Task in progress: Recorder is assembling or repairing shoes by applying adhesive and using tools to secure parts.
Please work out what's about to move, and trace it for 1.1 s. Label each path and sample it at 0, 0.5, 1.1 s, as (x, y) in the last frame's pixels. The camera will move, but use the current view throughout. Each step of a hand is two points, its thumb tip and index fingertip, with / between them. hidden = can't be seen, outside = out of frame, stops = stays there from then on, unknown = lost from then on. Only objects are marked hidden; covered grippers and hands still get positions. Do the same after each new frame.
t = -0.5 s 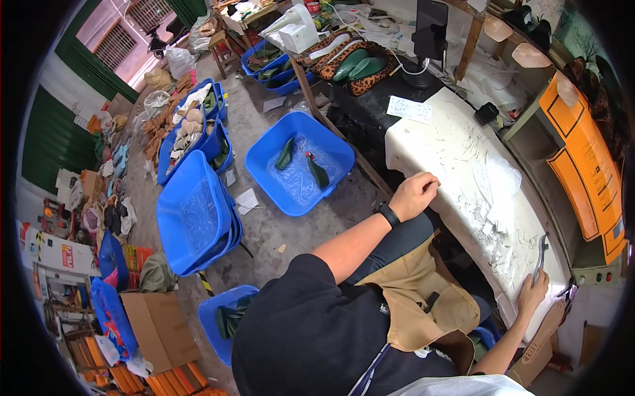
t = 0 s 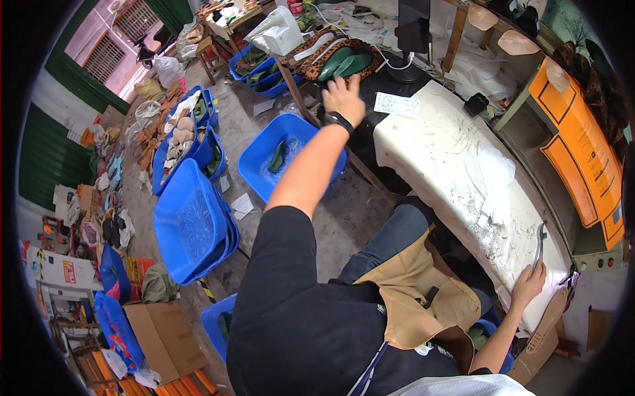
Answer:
leopard-print shoe with green last: (354, 66) (356, 66) (347, 90)
left hand: (358, 99)/(351, 80) (346, 79)/(337, 64) (315, 97)/(316, 98)

